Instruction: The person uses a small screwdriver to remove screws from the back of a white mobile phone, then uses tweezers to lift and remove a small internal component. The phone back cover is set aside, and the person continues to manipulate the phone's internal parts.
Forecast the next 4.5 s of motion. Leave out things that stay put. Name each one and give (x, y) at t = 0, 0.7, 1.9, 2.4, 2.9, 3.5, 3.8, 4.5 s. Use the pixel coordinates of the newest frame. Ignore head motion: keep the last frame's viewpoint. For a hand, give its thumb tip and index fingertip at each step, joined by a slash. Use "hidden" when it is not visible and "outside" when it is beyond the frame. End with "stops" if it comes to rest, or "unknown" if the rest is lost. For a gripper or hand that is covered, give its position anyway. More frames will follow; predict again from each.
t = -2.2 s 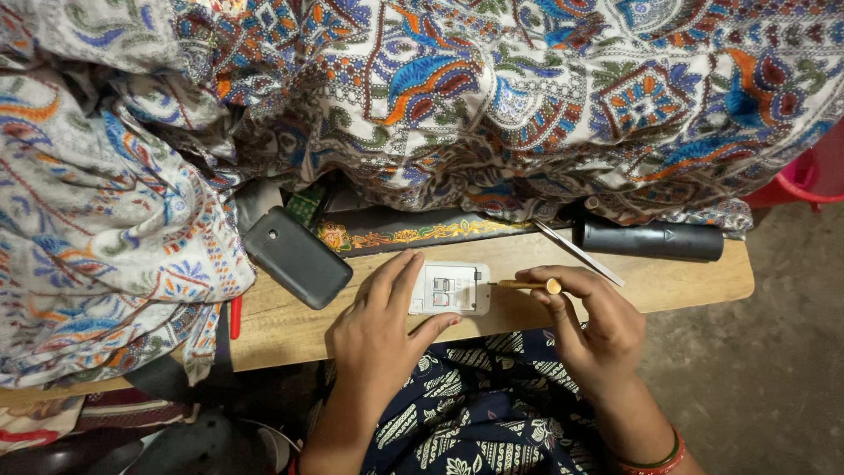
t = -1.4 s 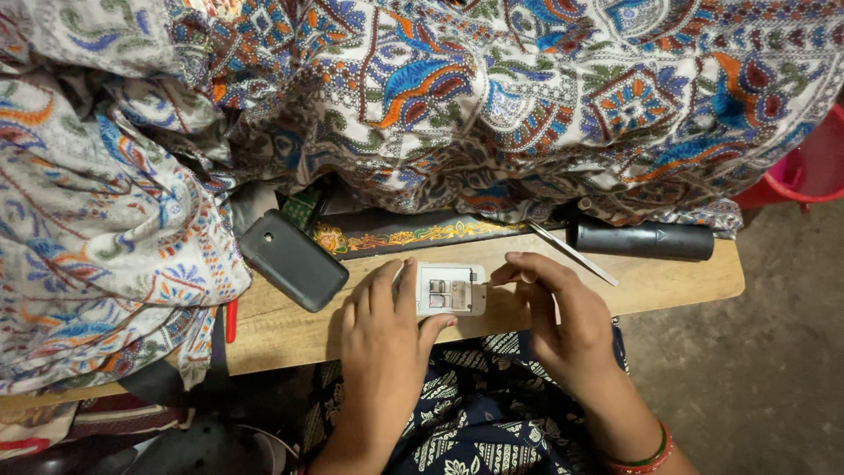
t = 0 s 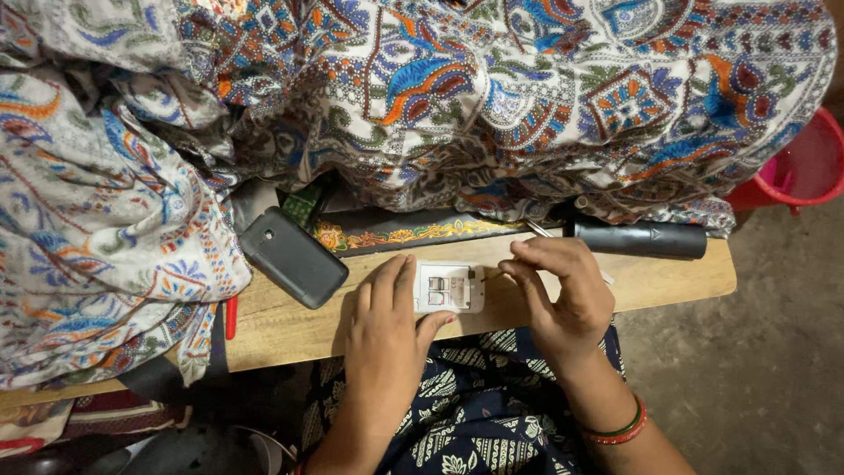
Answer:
right hand: (506, 261)/(522, 244) (511, 271)/(513, 261) (510, 262)/(509, 245) (507, 263)/(514, 249) (500, 268)/(499, 243) (511, 283)/(504, 276) (501, 272)/(497, 263) (505, 286)/(509, 260)

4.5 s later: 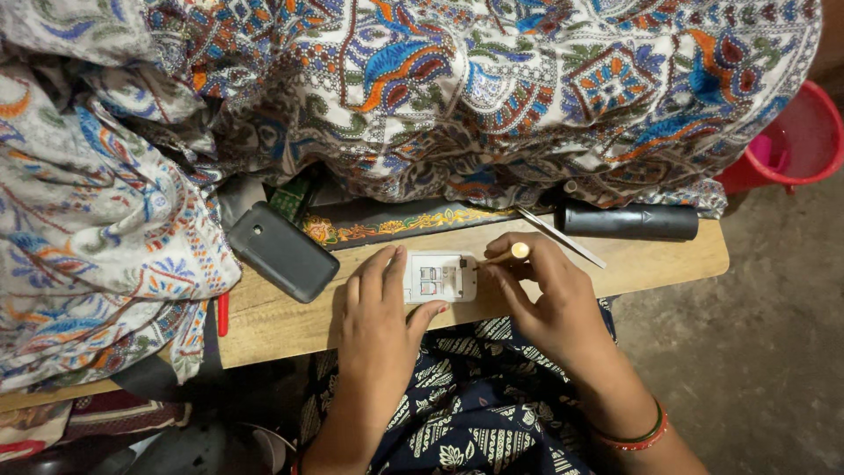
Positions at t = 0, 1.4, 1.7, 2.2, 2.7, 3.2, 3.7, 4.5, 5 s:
small gold screwdriver: (502, 257) (513, 264) (510, 258) (513, 259) (508, 256) (511, 256) (511, 254) (509, 256) (483, 264)
left hand: (442, 307)/(399, 249) (445, 307)/(398, 250) (445, 305)/(399, 250) (444, 304)/(400, 249) (444, 306)/(399, 249) (444, 305)/(399, 250) (444, 305)/(398, 250) (447, 309)/(392, 249) (441, 298)/(435, 277)
right hand: (495, 274)/(498, 247) (500, 272)/(512, 258) (505, 266)/(513, 244) (500, 264)/(505, 255) (514, 259)/(518, 223) (498, 257)/(518, 234) (512, 264)/(511, 211) (511, 261)/(524, 216) (492, 270)/(502, 227)

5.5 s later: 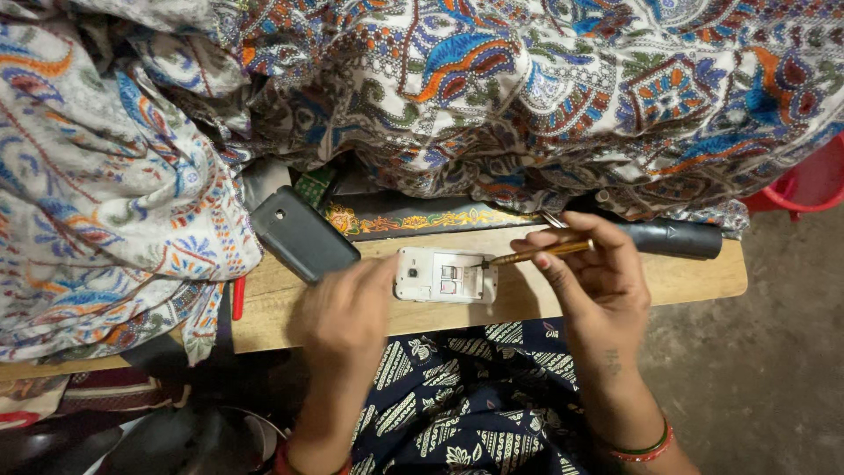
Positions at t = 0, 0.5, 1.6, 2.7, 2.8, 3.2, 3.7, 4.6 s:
small gold screwdriver: (539, 252) (550, 248) (534, 280) (526, 282) (518, 282) (517, 287) (516, 293) (519, 264)
left hand: (383, 270)/(387, 260) (323, 264)/(326, 250) (478, 305)/(473, 292) (477, 304)/(468, 290) (481, 301)/(477, 278) (498, 294)/(504, 258) (501, 289)/(501, 281) (501, 280)/(497, 266)
right hand: (545, 256)/(568, 217) (558, 253)/(585, 214) (539, 287)/(555, 256) (527, 287)/(535, 261) (524, 289)/(524, 263) (521, 296)/(518, 276) (520, 296)/(548, 255) (520, 275)/(536, 243)

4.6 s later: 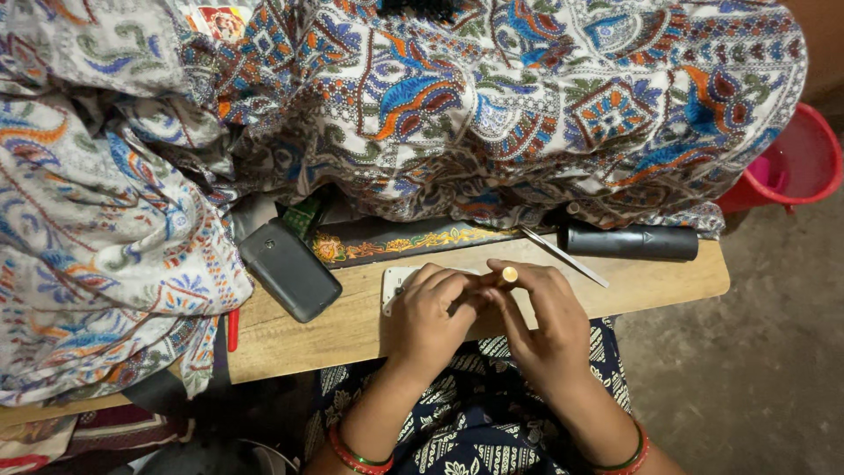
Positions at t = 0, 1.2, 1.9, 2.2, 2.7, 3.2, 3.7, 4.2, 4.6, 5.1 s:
small gold screwdriver: (491, 281) (489, 264) (479, 269) (478, 275) (478, 274) (475, 273) (474, 271) (480, 269) (485, 268) (491, 266)
left hand: (478, 297)/(474, 284) (470, 275)/(472, 258) (470, 278)/(466, 270) (468, 278)/(466, 270) (470, 279)/(472, 269) (474, 276)/(477, 266) (477, 275)/(477, 264) (469, 277)/(467, 264) (477, 277)/(468, 271) (486, 276)/(480, 261)
right hand: (491, 292)/(499, 261) (492, 265)/(489, 252) (479, 273)/(484, 252) (475, 279)/(492, 256) (491, 275)/(485, 254) (477, 277)/(491, 221) (485, 273)/(483, 218) (464, 268)/(467, 232) (474, 267)/(472, 242) (496, 265)/(495, 247)

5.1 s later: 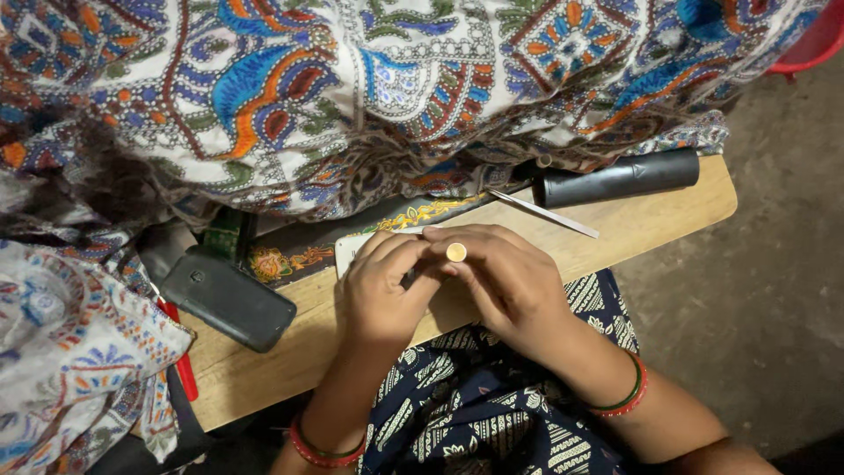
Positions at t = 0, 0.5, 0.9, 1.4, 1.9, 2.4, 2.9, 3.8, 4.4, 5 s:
small gold screwdriver: (446, 260) (448, 264) (444, 254) (434, 277) (446, 270) stops
left hand: (445, 267)/(435, 250) (443, 270)/(435, 248) (440, 269)/(434, 252) (434, 279)/(430, 257) (431, 272)/(429, 255) (426, 277)/(427, 258) (424, 278)/(431, 257) (418, 280)/(432, 264) (426, 277)/(430, 257) (424, 275)/(428, 257)
right hand: (450, 263)/(442, 244) (484, 278)/(451, 253) (458, 273)/(444, 240) (451, 273)/(444, 239) (446, 273)/(438, 254) (443, 281)/(437, 258) (438, 298)/(429, 254) (455, 273)/(425, 227) (452, 269)/(445, 251) (455, 271)/(431, 245)

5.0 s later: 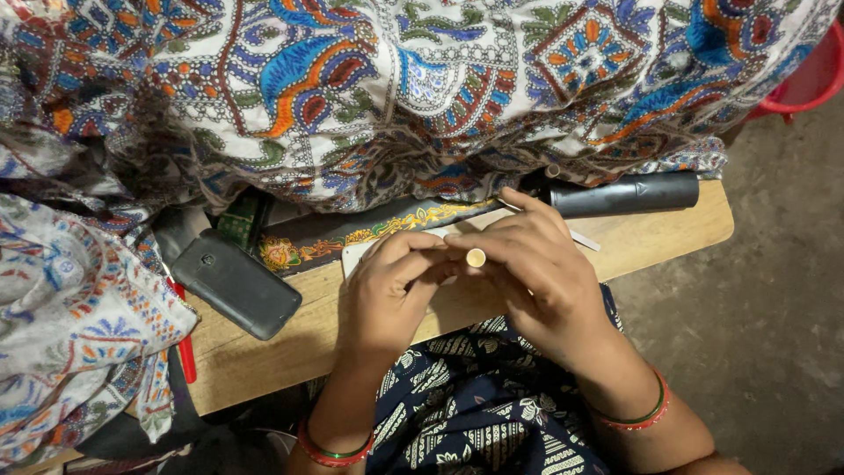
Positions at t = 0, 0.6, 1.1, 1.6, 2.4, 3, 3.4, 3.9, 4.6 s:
small gold screwdriver: (463, 261) (483, 259) (481, 255) (476, 257) (475, 254) (473, 259) stops
left hand: (443, 269)/(447, 252) (432, 266)/(452, 235) (438, 259)/(451, 240) (439, 269)/(447, 248) (445, 265)/(452, 247) (450, 269)/(453, 252) (452, 271)/(449, 250) (450, 270)/(447, 252) (448, 268)/(447, 258)
right hand: (476, 264)/(457, 235) (485, 263)/(483, 250) (482, 254)/(482, 244) (477, 258)/(475, 245) (485, 252)/(486, 233) (490, 261)/(479, 238) (468, 256)/(462, 239) (466, 271)/(468, 250) (467, 259)/(455, 237)

